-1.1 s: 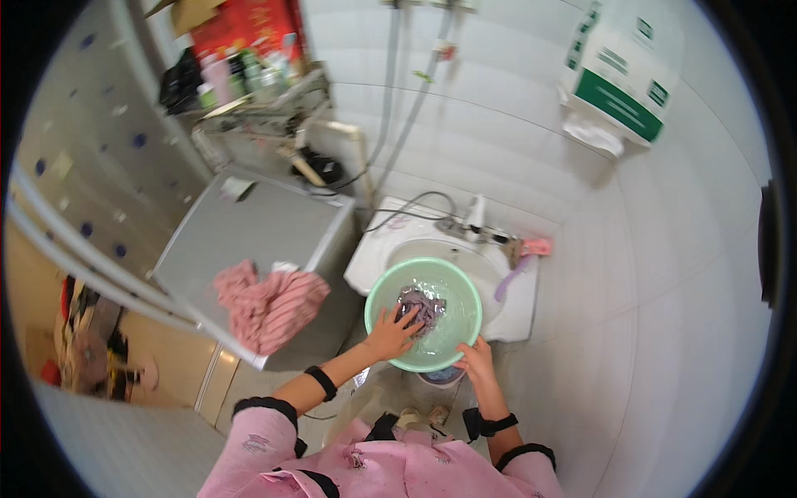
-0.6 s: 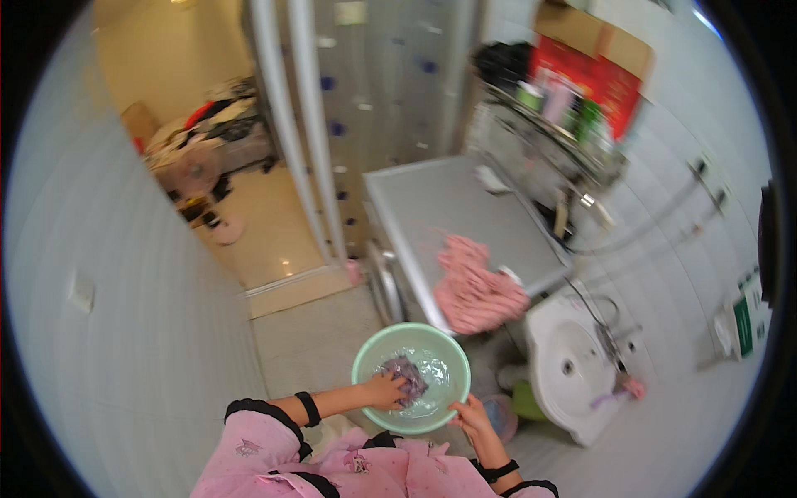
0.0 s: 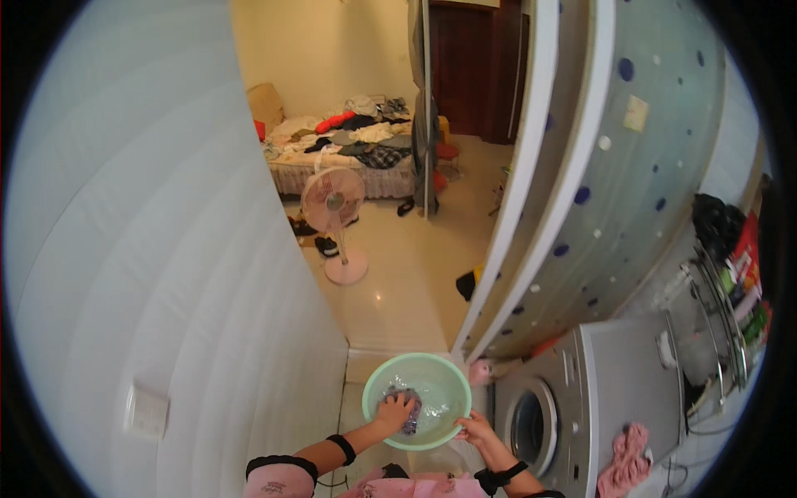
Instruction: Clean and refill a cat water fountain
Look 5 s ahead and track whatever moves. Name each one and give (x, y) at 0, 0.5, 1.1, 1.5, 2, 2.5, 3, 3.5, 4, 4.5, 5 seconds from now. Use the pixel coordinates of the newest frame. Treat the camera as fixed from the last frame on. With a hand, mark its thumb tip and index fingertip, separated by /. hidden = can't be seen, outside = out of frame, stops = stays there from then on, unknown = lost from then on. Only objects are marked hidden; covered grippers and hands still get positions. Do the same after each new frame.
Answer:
light green plastic basin: (417, 401) (404, 258) (447, 181) (468, 155) (484, 134) (499, 120) (521, 116) (543, 113) (557, 113) (558, 108) (552, 105)
purple-gray cleaning cloth: (405, 408) (401, 270) (442, 182) (464, 151) (480, 132) (494, 116) (520, 113) (541, 116) (556, 112) (558, 108) (552, 105)
left hand: (400, 416)/(410, 396) (398, 273)/(400, 262) (444, 180)/(441, 182) (464, 146)/(466, 150) (480, 130)/(482, 131) (497, 115)/(497, 116) (523, 111)/(523, 113) (544, 113)/(543, 116) (555, 104)/(556, 104) (541, 92)/(543, 89) (536, 90)/(537, 87)
right hand: (455, 419)/(455, 409) (431, 270)/(432, 266) (459, 191)/(463, 191) (480, 161)/(483, 162) (493, 137)/(495, 139) (507, 123)/(509, 126) (526, 117)/(528, 120) (548, 115)/(550, 118) (562, 114)/(563, 116) (564, 109)/(564, 111) (559, 107)/(559, 108)

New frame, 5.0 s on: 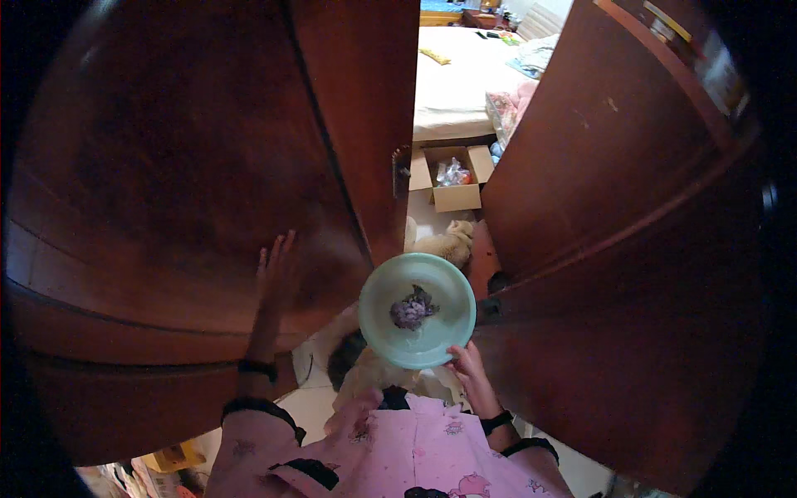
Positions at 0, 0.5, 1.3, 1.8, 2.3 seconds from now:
light green plastic basin: (417, 311) (431, 250) (436, 145) (364, 90) (325, 65)
purple-gray cleaning cloth: (412, 309) (423, 244) (435, 143) (359, 91) (322, 68)
dark red wooden door: (212, 181) (191, 182) (128, 202) (139, 267) (163, 239)
left hand: (293, 256)/(296, 231) (345, 221)/(347, 213) (259, 156)/(252, 153) (235, 175)/(229, 180) (251, 183)/(248, 189)
right hand: (448, 342)/(451, 332) (456, 282)/(460, 270) (456, 163)/(460, 159) (386, 94)/(388, 93) (343, 63)/(343, 63)

